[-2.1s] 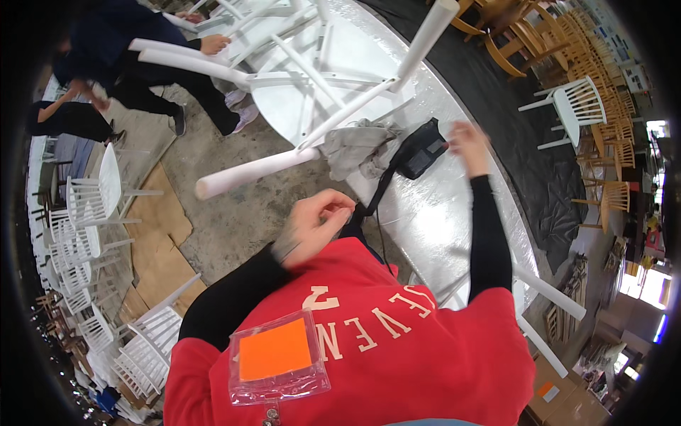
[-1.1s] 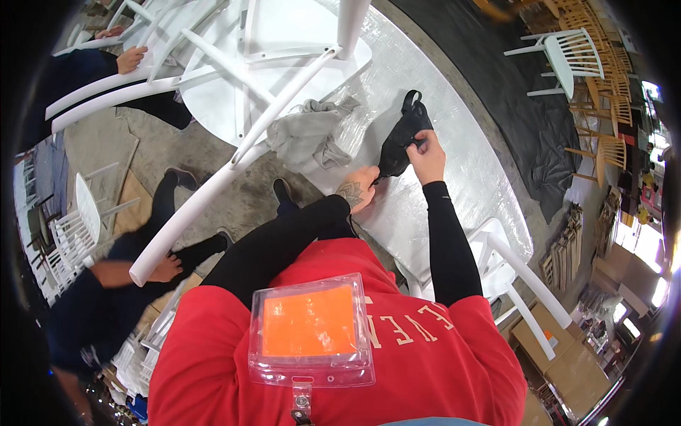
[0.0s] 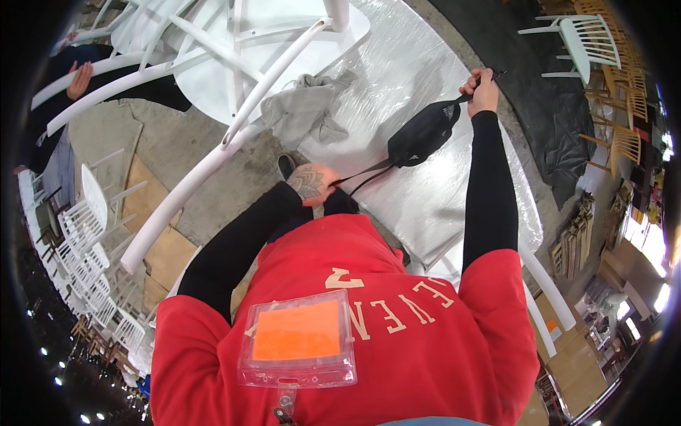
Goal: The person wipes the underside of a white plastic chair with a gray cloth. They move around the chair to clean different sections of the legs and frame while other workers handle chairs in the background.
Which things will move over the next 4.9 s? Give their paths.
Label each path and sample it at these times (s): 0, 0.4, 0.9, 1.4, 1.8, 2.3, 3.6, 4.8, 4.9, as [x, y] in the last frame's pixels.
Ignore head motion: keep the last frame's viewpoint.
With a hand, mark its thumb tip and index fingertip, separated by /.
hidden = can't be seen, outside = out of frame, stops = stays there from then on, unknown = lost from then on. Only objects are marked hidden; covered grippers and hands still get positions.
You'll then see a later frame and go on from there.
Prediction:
black waist bag: [422, 133] [416, 130] [417, 134] [430, 149] [432, 170] [433, 181] hidden hidden hidden
left hand: [337, 193]/[336, 183] [281, 193]/[272, 189] [194, 199]/[188, 192] [50, 183]/[45, 158] unknown
right hand: [488, 66]/[471, 72] [477, 62]/[460, 68] [478, 62]/[463, 68] [486, 68]/[470, 73] [477, 99]/[438, 91] [513, 125]/[482, 149] [364, 272]/[366, 281] [358, 276]/[355, 285] [359, 276]/[356, 285]

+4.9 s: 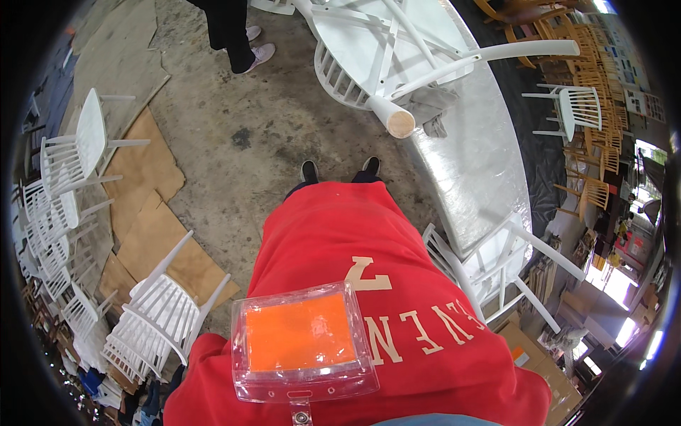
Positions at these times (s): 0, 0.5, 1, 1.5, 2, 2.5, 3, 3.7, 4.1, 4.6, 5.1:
black waist bag: hidden hidden [203, 235] [196, 211] [477, 286] [419, 221] hidden hidden hidden hidden hidden
left hand: [215, 277]/[223, 277] [186, 245]/[195, 243] [160, 173]/[167, 177] [141, 84]/[133, 100] [326, 117]/[331, 133] [470, 173]/[460, 189] [455, 251]/[442, 249] [441, 179]/[430, 176] [437, 318]/[428, 314] [430, 333]/[420, 324] [426, 330]/[419, 319]
right hand: [433, 254]/[431, 261] [442, 264]/[441, 271] [487, 267]/[480, 280] [446, 318]/[443, 336] [479, 275]/[465, 271] [454, 306]/[443, 305] [424, 317]/[417, 315] [399, 304]/[390, 303] [413, 324]/[409, 322] [404, 303]/[401, 301] [401, 311]/[399, 307]

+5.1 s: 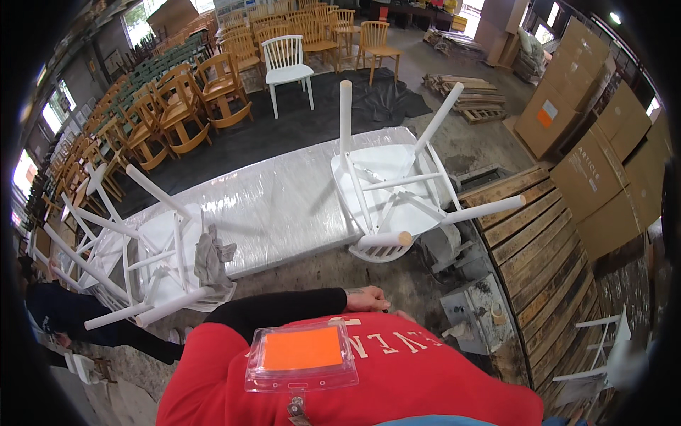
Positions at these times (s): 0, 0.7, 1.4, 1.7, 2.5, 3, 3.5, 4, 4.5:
left hand: [391, 305]/[382, 308] [385, 311]/[379, 316] [397, 320]/[391, 321] [394, 313]/[389, 314] [396, 316]/[391, 319] [410, 311]/[395, 320] [414, 314]/[397, 318] [409, 316]/[393, 317] [383, 329]/[375, 324]
right hand: [380, 321]/[379, 320] [382, 333]/[385, 334] [392, 333]/[390, 332] [394, 332]/[392, 333] [395, 330]/[393, 334] [400, 322]/[394, 322] [392, 320]/[389, 324] [391, 316]/[386, 323] [387, 323]/[382, 329]

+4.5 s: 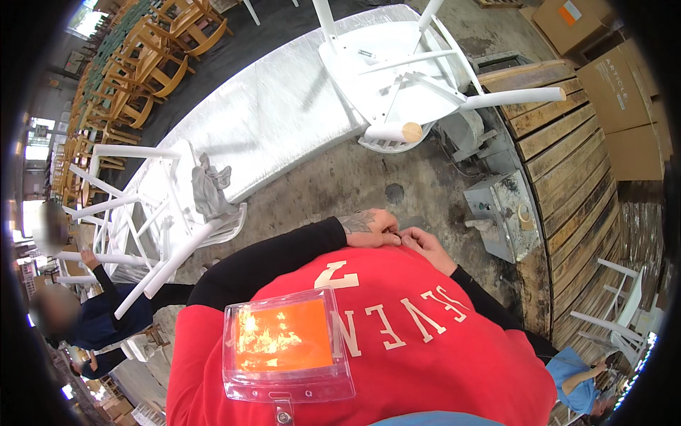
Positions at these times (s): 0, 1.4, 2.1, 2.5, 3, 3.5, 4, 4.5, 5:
gray cloth: [211, 189] [211, 189] [211, 189] [211, 189] [211, 189] [211, 189] [210, 193] [225, 203] [209, 205]
white chair: [165, 204] [165, 204] [165, 204] [165, 204] [165, 204] [165, 204] [165, 204] [155, 222] [168, 211]
left hand: [398, 245]/[390, 237] [288, 276]/[289, 270] [273, 265]/[274, 266] [290, 224]/[284, 226] [330, 210]/[337, 223] [221, 285]/[225, 289] [164, 301]/[169, 297] [130, 301]/[134, 296] [128, 296]/[134, 293]
right hand: [403, 237]/[399, 242] [383, 231]/[385, 227] [344, 271]/[347, 268] [370, 236]/[376, 237] [405, 182]/[403, 184] [337, 169]/[336, 172] [213, 188]/[200, 172] [203, 188]/[213, 181] [181, 188]/[187, 180]

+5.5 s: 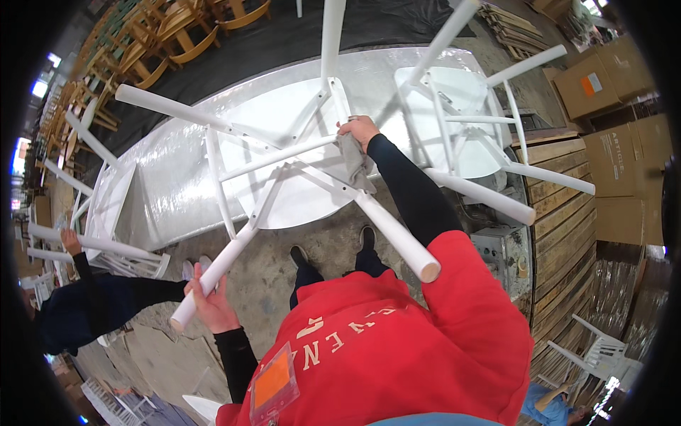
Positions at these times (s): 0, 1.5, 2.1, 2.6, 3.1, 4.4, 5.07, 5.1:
gray cloth: [353, 158] [421, 260] [382, 264] [435, 209] [398, 161] [393, 147] [405, 12] [402, 22]
white chair: [287, 160] [326, 156] [329, 166] [327, 169] [333, 153] [302, 145] [316, 145] [316, 144]
left hand: [189, 282]/[193, 280] [242, 251]/[237, 249] [214, 294]/[207, 285] [220, 300]/[238, 304] [220, 304]/[237, 306] [240, 317]/[252, 317] stops
right hand: [334, 132]/[333, 127] [442, 254]/[432, 251] [395, 249]/[384, 240] [447, 193]/[443, 184] [387, 157]/[400, 128] [389, 154]/[403, 146] [391, 13]/outside [384, 22]/[418, 6]

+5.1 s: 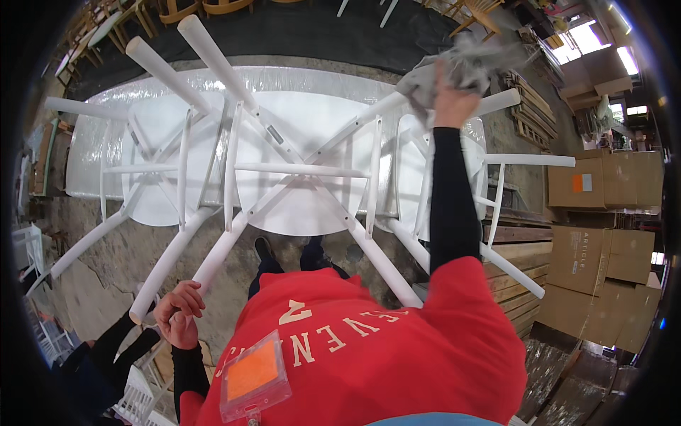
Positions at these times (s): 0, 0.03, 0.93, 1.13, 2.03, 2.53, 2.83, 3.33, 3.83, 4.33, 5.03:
gray cloth: [452, 72] [443, 79] [363, 127] [253, 43] [246, 116] [235, 231] [224, 310] [270, 279] [375, 265] [367, 248] [332, 216]
white chair: [302, 170] [303, 170] [287, 160] [273, 165] [251, 170] [235, 200] [205, 223] [277, 216] [261, 226] [263, 230] [286, 204]
left hand: [180, 314]/[189, 315] [179, 313]/[188, 314] [185, 310]/[195, 314] [189, 306]/[195, 311] [174, 313]/[192, 309] [169, 301]/[166, 270] [175, 302]/[167, 267] [192, 313]/[200, 294] [190, 303]/[196, 301] [193, 300]/[200, 300] [185, 305]/[193, 304]
right hand: [437, 66]/[482, 63] [425, 71]/[467, 68] [367, 94]/[359, 98] [239, 49]/[256, 20] [231, 106]/[245, 88] [236, 244]/[220, 231] [220, 288]/[194, 273] [293, 267]/[292, 258] [399, 267]/[418, 256] [385, 245]/[397, 238] [370, 197]/[372, 190]

